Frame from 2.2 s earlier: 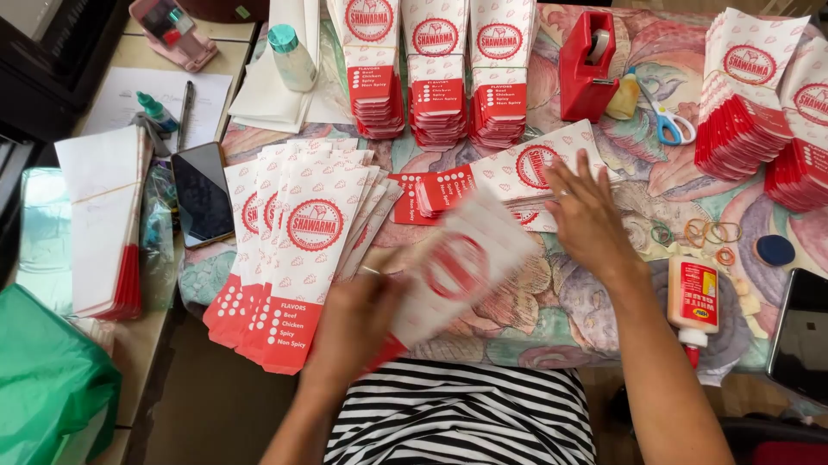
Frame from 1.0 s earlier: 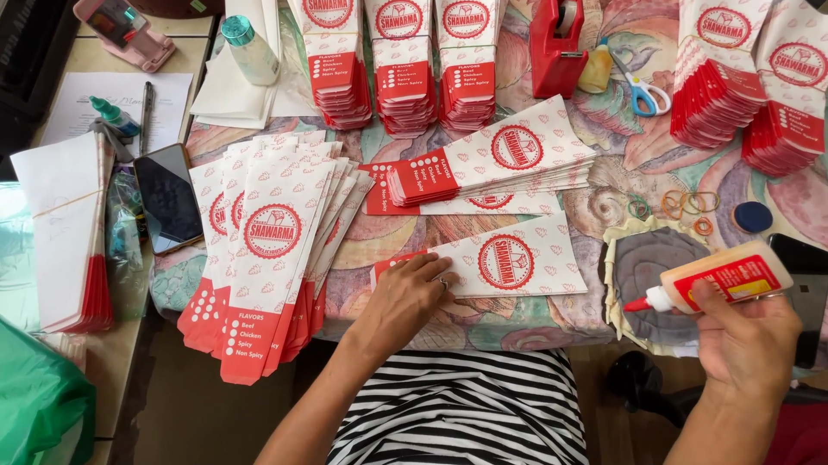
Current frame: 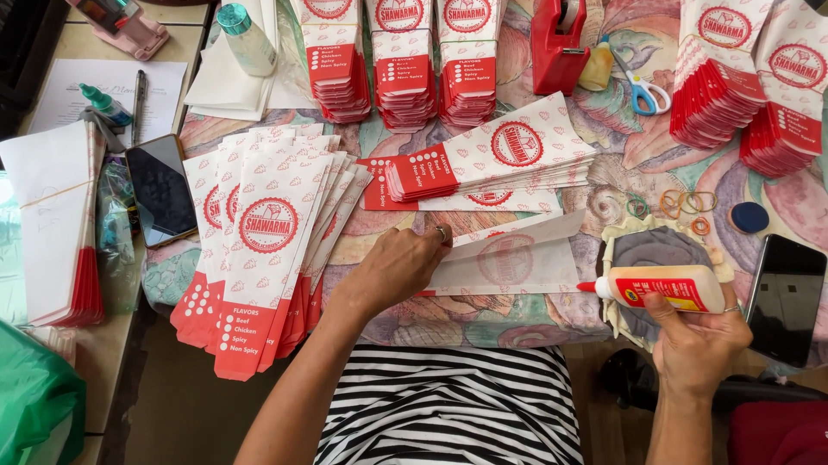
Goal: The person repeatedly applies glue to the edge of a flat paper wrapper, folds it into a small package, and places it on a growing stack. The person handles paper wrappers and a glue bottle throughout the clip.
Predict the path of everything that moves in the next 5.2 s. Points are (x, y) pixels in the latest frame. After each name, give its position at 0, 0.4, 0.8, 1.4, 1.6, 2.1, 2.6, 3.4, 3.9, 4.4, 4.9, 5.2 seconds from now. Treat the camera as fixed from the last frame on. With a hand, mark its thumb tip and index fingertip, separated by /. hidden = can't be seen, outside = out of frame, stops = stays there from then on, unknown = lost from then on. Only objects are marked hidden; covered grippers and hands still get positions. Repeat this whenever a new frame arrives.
white glue bottle with red tip: (660, 288) (563, 288) (441, 284) (660, 265) stops
red and white shawarma wrapper: (492, 262) (485, 258) (494, 254) (482, 262) (482, 264) (477, 263) (478, 264) (476, 263) (486, 263) (477, 264) (480, 264) (472, 266)
left hand: (446, 246)/(436, 252) (446, 239)/(437, 246) (446, 242)/(442, 237) (451, 294)/(439, 292) (435, 297)/(434, 290) (413, 301)/(417, 290) (416, 299)/(418, 290) (413, 314)/(441, 293) (469, 275)/(473, 253) (416, 283)/(404, 295) (407, 291)/(381, 256) (408, 291)/(382, 262)
right hand: (649, 293)/(683, 276) (556, 297)/(578, 284) (430, 299)/(453, 281) (663, 257)/(716, 235) (609, 268)/(611, 267) (549, 298)/(542, 288) (549, 298)/(543, 290) (497, 292)/(497, 239) (500, 293)/(500, 229) (501, 295)/(503, 227) (546, 244)/(572, 211) (448, 308)/(466, 242)

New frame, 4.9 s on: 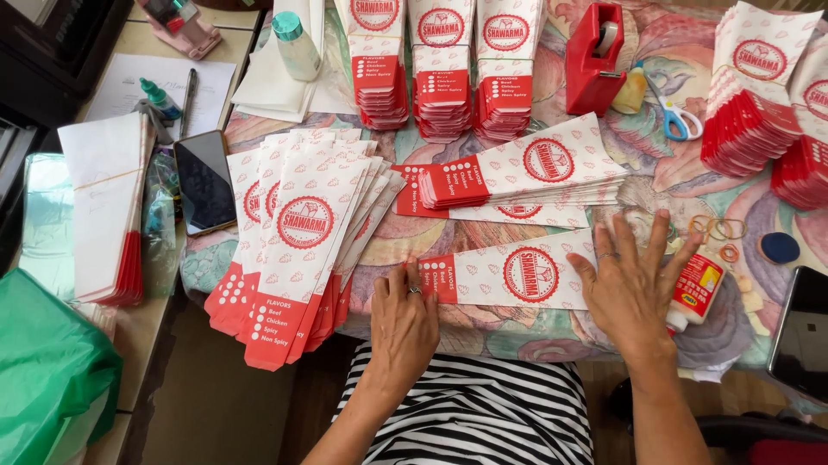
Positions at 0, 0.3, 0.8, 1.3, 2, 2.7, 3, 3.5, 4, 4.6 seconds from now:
white glue bottle with red tip: (696, 287) (696, 287) (696, 287) (696, 287) (696, 287) (720, 308) (637, 311) (650, 303) (688, 312) (482, 292)
red and white shawarma wrapper: (505, 275) (498, 275) (504, 276) (508, 278) (522, 164) stops
red and white shawarma wrapper: (296, 249) (296, 249) (296, 249) (296, 249) (312, 242) (517, 270) (517, 266) (522, 270) (522, 268) (525, 263)
left hand: (432, 296)/(410, 260) (433, 296)/(409, 265) (430, 296)/(406, 260) (506, 354)/(500, 285) (286, 244)/(271, 226) (471, 298)/(464, 283) (469, 284)/(469, 275) (465, 261)/(456, 262) (465, 259)/(457, 262) (466, 258)/(459, 256)
right hand: (572, 259)/(600, 229) (474, 315)/(495, 252) (554, 351)/(584, 288) (579, 229)/(583, 191) (552, 314)/(551, 290) (719, 313)/(737, 297) (626, 321)/(661, 303) (645, 309)/(671, 295) (680, 314)/(713, 309) (469, 310)/(491, 292)

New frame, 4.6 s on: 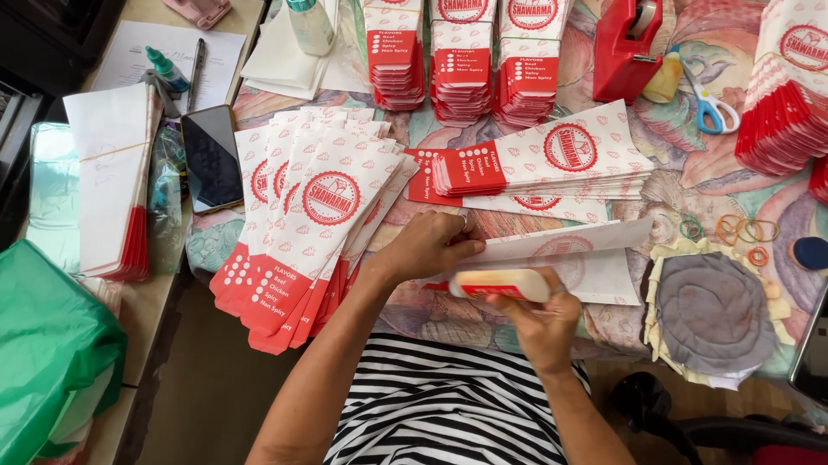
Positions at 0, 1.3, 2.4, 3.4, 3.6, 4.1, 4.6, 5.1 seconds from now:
white glue bottle with red tip: (498, 284) (714, 301) stops
red and white shawarma wrapper: (543, 256) (527, 263) (520, 263) (524, 262) (526, 264) (528, 266) (532, 300) (533, 260)
left hand: (482, 248)/(475, 246) (463, 290)/(465, 281) (474, 292)/(482, 292) (451, 270)/(427, 269) (447, 275)/(423, 239) (442, 282)/(420, 242) (505, 325)/(521, 286) (273, 232)/(251, 203)
right hand: (483, 302)/(507, 285) (591, 307)/(588, 299) (533, 287)/(535, 259) (536, 296)/(569, 232) (592, 260)/(620, 230) (578, 348)/(611, 288) (585, 208)/(586, 173) (550, 286)/(545, 275)

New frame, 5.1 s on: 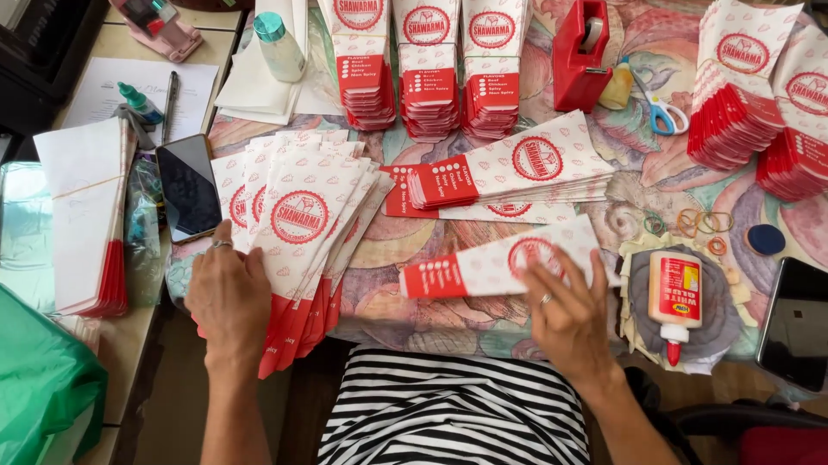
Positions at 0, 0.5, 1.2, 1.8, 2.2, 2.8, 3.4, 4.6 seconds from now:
white glue bottle with red tip: (675, 292) (672, 292) (594, 301) (673, 303) (618, 302) (470, 282) (670, 285) (670, 285)
red and white shawarma wrapper: (507, 265) (510, 165) stops
red and white shawarma wrapper: (288, 245) (507, 274) (508, 269) (508, 268) (508, 267) (516, 255) (501, 271) (500, 273)
left hand: (251, 255)/(228, 228) (479, 314)/(482, 284) (461, 266)/(458, 268) (459, 256)/(452, 260) (457, 255)/(448, 262) (456, 255)/(455, 255) (466, 303)/(458, 297) (441, 318)/(463, 302)
right hand: (524, 289)/(519, 278) (665, 293)/(698, 280) (586, 313)/(616, 300) (668, 311)/(696, 307) (615, 310)/(647, 297) (482, 299)/(502, 283) (620, 278)/(621, 280) (530, 294)/(534, 283)

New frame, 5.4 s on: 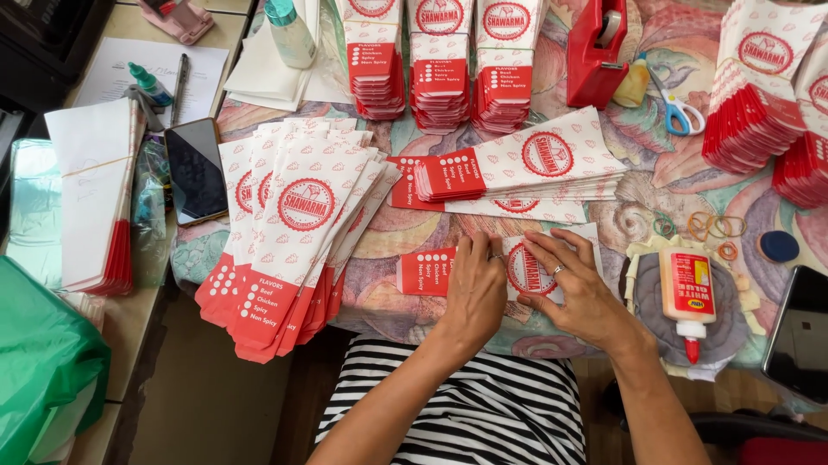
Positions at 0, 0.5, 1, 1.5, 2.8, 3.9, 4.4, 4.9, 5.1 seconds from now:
white glue bottle with red tip: (688, 289) (688, 289) (688, 289) (688, 289) (731, 296) (685, 301) (614, 298) (689, 302) (690, 302)
red and white shawarma wrapper: (512, 266) (504, 269) (505, 269) (510, 287) (519, 165) stops
red and white shawarma wrapper: (295, 234) (295, 234) (295, 234) (295, 234) (510, 263) (510, 258) (514, 264) stops
left hand: (494, 260)/(496, 255) (446, 296)/(407, 259) (440, 296)/(402, 257) (486, 326)/(491, 280) (474, 299)/(473, 278) (468, 277)/(452, 289) (468, 258)/(460, 264) stops
right hand: (516, 298)/(520, 241) (543, 275)/(549, 236) (535, 339)/(544, 296) (569, 210)/(562, 177) (722, 300)/(754, 287) (692, 314)/(736, 299) (608, 307)/(649, 292) (689, 304)/(733, 304) (688, 305)/(731, 303)

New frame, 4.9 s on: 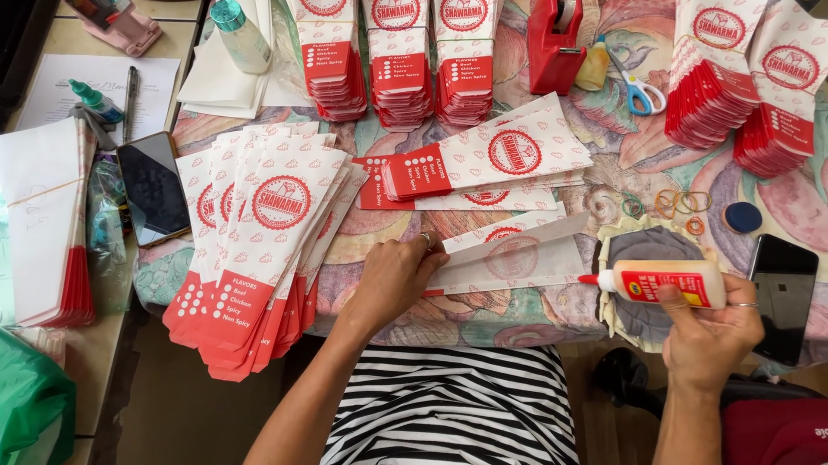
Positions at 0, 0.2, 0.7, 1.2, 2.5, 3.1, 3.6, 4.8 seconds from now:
white glue bottle with red tip: (662, 283) (663, 283) (506, 286) (619, 264) (668, 279) stops
red and white shawarma wrapper: (494, 257) (494, 258) (495, 252) (481, 260) (474, 263) (472, 263) (469, 264) (519, 190)
red and white shawarma wrapper: (268, 232) (268, 232) (268, 232) (268, 232) (268, 232) (268, 232) (268, 232) (410, 247)
left hand: (442, 253)/(434, 260) (443, 253)/(433, 259) (443, 252)/(432, 253) (441, 259)/(424, 270) (397, 303)/(430, 288) (434, 288)/(442, 271) (401, 296)/(389, 257) (342, 276)/(339, 293)
right hand: (665, 284)/(706, 280) (664, 285)/(704, 279) (505, 295)/(530, 277) (637, 266)/(670, 239) (550, 285)/(545, 286) (491, 295)/(490, 226) (494, 300)/(501, 226) (533, 211)/(516, 188)

